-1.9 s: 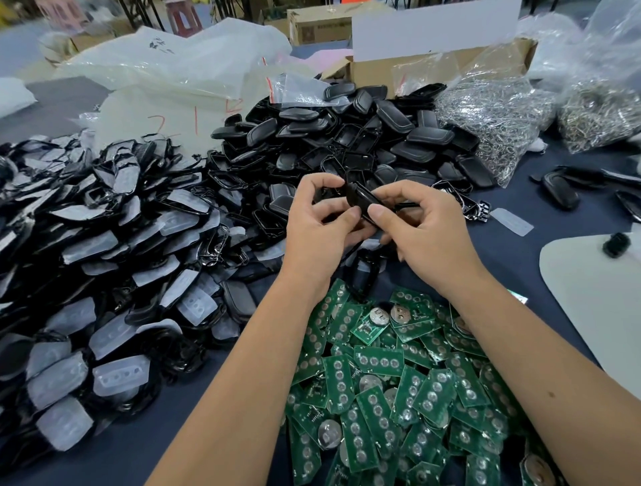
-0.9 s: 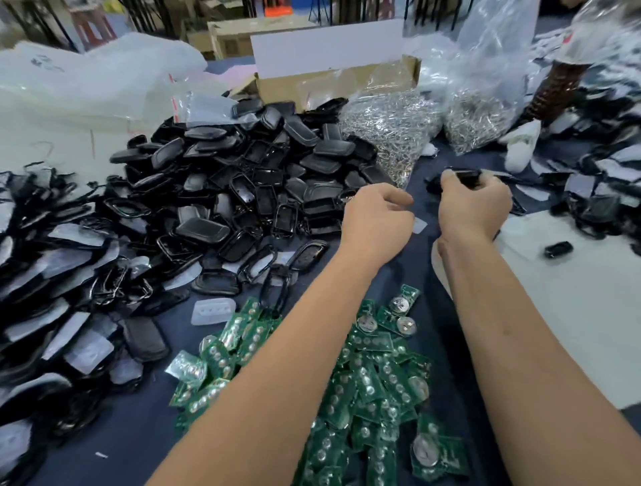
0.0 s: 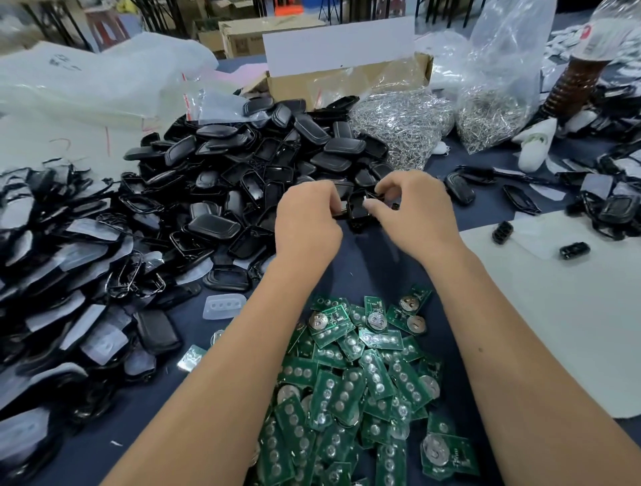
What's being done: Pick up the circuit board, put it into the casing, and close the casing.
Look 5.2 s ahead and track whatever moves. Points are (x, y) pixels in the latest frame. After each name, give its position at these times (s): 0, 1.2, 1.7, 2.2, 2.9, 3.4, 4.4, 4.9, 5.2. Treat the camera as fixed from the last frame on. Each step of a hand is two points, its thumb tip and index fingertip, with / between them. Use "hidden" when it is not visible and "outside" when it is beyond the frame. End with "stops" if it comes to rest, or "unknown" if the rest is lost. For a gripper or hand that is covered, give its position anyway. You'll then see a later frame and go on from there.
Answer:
black casing half: (357, 208) (248, 218) (228, 230) (240, 239) (244, 241) (245, 238) (109, 206) outside outside
green circuit board: hidden (303, 262) (251, 221) (240, 229) (246, 236) (248, 237) (114, 205) outside outside
left hand: (323, 222)/(337, 209) (238, 208)/(249, 205) (246, 237)/(231, 218) (238, 238)/(249, 222) (235, 240)/(252, 228) (248, 236)/(251, 225) (132, 202)/(117, 190) outside outside
right hand: (364, 199)/(376, 192) (301, 255)/(316, 263) (272, 215)/(276, 211) (262, 220)/(265, 219) (266, 225)/(269, 225) (263, 229)/(275, 225) (162, 229)/(184, 211) (88, 304)/(96, 325) (123, 279)/(132, 278)

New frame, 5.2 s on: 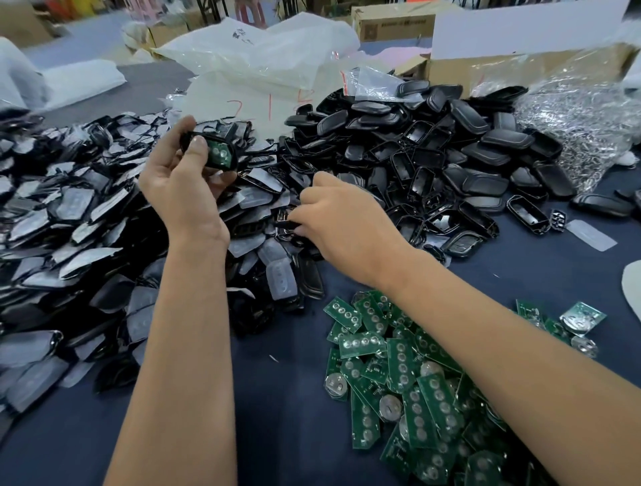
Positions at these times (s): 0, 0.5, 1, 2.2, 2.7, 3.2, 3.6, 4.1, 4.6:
black casing half: (209, 150) (406, 206) (436, 248) stops
green circuit board: (216, 152) (409, 211) (438, 246) stops
black casing cover with button pad: (287, 217) (420, 174) (422, 220) (437, 195) (440, 204) (430, 219) (430, 227) (408, 215) (434, 191)
left hand: (204, 147)/(199, 127) (403, 196)/(395, 181) (411, 204)/(418, 200) (413, 208)/(420, 207) (394, 185)/(412, 206) (420, 218)/(424, 207) (424, 224)/(430, 214) (388, 208)/(407, 207) (416, 209)/(426, 199)
right hand: (292, 224)/(294, 226) (421, 168)/(425, 166) (424, 213)/(425, 203) (455, 195)/(454, 187) (434, 210)/(432, 200) (445, 196)/(439, 195) (433, 204)/(435, 208) (417, 229)/(419, 215) (427, 204)/(440, 216)

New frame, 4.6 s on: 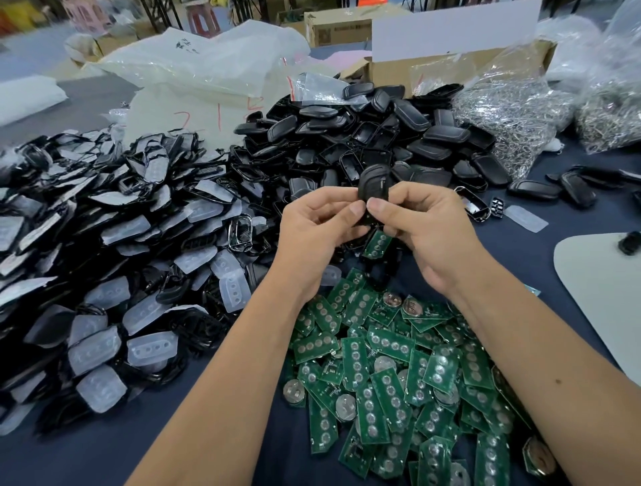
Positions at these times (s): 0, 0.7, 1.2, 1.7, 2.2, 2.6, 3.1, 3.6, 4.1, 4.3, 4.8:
black casing half: (377, 246) (377, 246) (379, 247) (354, 212) (347, 206) (350, 207) (371, 211) (375, 216) (379, 221) (376, 222) (378, 207)
green circuit board: (378, 245) (378, 245) (380, 247) (354, 211) (347, 206) (350, 207) hidden hidden hidden hidden hidden
black casing cover with button pad: (375, 190) (376, 195) (395, 202) (388, 198) (379, 209) (379, 209) (378, 207) (379, 213) (380, 217) (377, 218) (380, 205)
left hand: (361, 209)/(367, 198) (362, 205)/(367, 207) (397, 222)/(385, 206) (344, 205)/(349, 207) (344, 214)/(340, 214) (346, 213)/(340, 213) (368, 214)/(367, 206) (380, 229)/(378, 208) (370, 237)/(370, 213) (368, 236)/(367, 214) (376, 230)/(362, 195)
right hand: (368, 203)/(381, 214) (386, 195)/(392, 185) (406, 178)/(405, 180) (401, 189)/(388, 183) (396, 197)/(379, 191) (395, 197)/(377, 193) (384, 200)/(382, 199) (380, 200)/(383, 204) (381, 227)/(384, 212) (374, 228)/(380, 214) (376, 215)/(379, 197)

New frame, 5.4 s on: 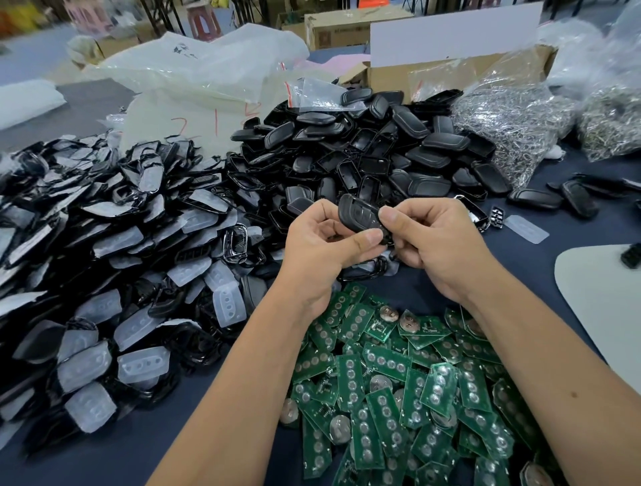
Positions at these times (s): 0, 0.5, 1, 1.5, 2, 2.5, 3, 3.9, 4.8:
black casing half: (362, 219) (387, 217) (538, 216) (540, 220) stops
black casing cover with button pad: (362, 215) (388, 214) (538, 214) (540, 219) stops
black casing half: hidden hidden hidden hidden (423, 244) (376, 215) (341, 234) (341, 240) (309, 197)
green circuit board: hidden hidden hidden hidden (462, 322) (441, 227) (366, 210) (349, 233) (313, 199)
left hand: (374, 239)/(358, 223) (385, 215)/(364, 200) (524, 227)/(524, 225) (468, 226)/(460, 210) (426, 219)/(422, 207) (361, 200)/(376, 201) (329, 227)/(330, 231) (326, 233)/(332, 234) (308, 204)/(305, 197)
right hand: (382, 210)/(389, 235) (403, 205)/(405, 222) (559, 177)/(558, 189) (493, 197)/(490, 207) (455, 329)/(470, 313) (432, 202)/(436, 222) (371, 207)/(376, 199) (355, 222)/(363, 224) (323, 197)/(346, 191)

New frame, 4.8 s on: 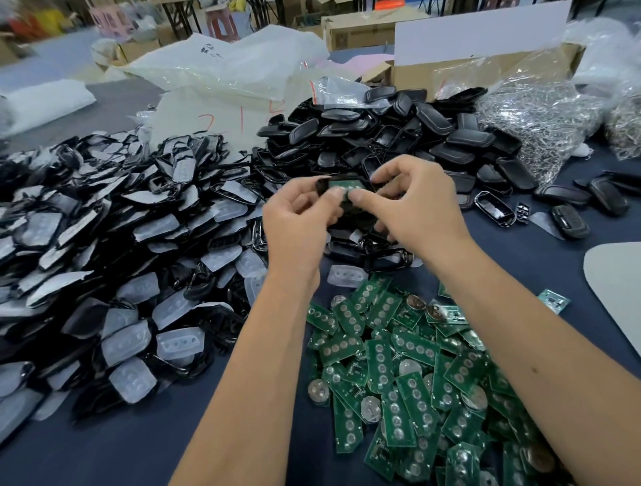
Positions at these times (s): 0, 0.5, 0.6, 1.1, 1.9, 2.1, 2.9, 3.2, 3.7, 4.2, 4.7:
black casing half: (340, 187) (168, 185) (170, 187) (189, 183) (396, 248) (396, 248) (396, 248) (386, 233) (371, 210) (372, 216) (397, 216)
green circuit board: (345, 189) (174, 187) (177, 189) (195, 185) (395, 247) (395, 247) (395, 247) (386, 233) (372, 210) (372, 216) hidden
black casing cover with button pad: hidden (207, 230) (208, 230) (260, 220) (405, 199) (408, 202) (408, 197) (419, 205) (418, 208) (404, 218) (410, 217)
left hand: (336, 196)/(335, 188) (163, 184)/(162, 188) (166, 184)/(166, 188) (183, 179)/(181, 182) (386, 217)/(391, 209) (391, 216)/(392, 214) (394, 221)/(394, 204) (407, 220)/(391, 220) (377, 211)/(364, 228) (369, 227)/(379, 229) (393, 233)/(412, 223)
right hand: (351, 189)/(373, 184) (229, 256)/(214, 255) (232, 249)/(219, 251) (263, 219)/(259, 219) (413, 203)/(413, 197) (418, 202)/(417, 179) (408, 197)/(413, 191) (418, 198)/(417, 189) (431, 202)/(412, 191) (417, 212)/(401, 199) (409, 217)/(406, 205)

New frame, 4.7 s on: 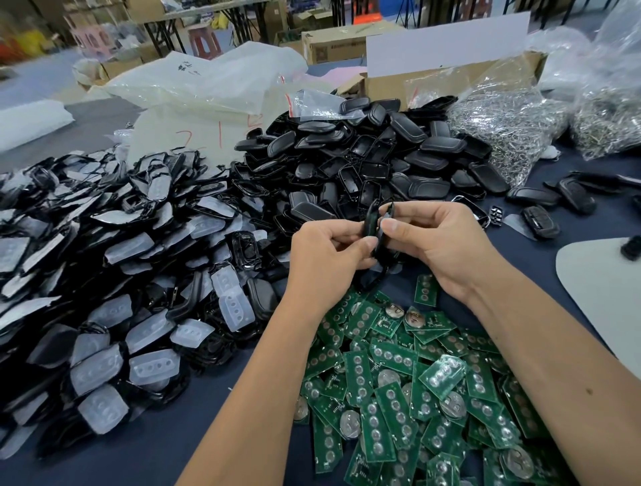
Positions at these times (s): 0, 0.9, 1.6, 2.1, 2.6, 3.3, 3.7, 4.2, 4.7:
black casing half: (371, 224) (380, 236) (380, 232) (382, 234) (380, 228) (382, 236) (367, 217) (363, 224) (362, 225)
black casing cover with button pad: (386, 224) (384, 233) (382, 228) (384, 230) (382, 225) (383, 232) (369, 214) (363, 220) (362, 221)
left hand: (370, 241)/(386, 230) (375, 252)/(381, 235) (378, 243)/(373, 226) (373, 250)/(368, 240) (368, 236)/(366, 226) (367, 248)/(365, 234) (371, 242)/(355, 211) (379, 242)/(367, 226) (368, 242)/(349, 221)
right hand: (384, 225)/(381, 213) (381, 232)/(379, 216) (392, 232)/(388, 219) (388, 233)/(387, 223) (393, 218)/(392, 213) (377, 244)/(376, 231) (381, 216)/(380, 204) (382, 210)/(392, 240) (374, 221)/(376, 228)

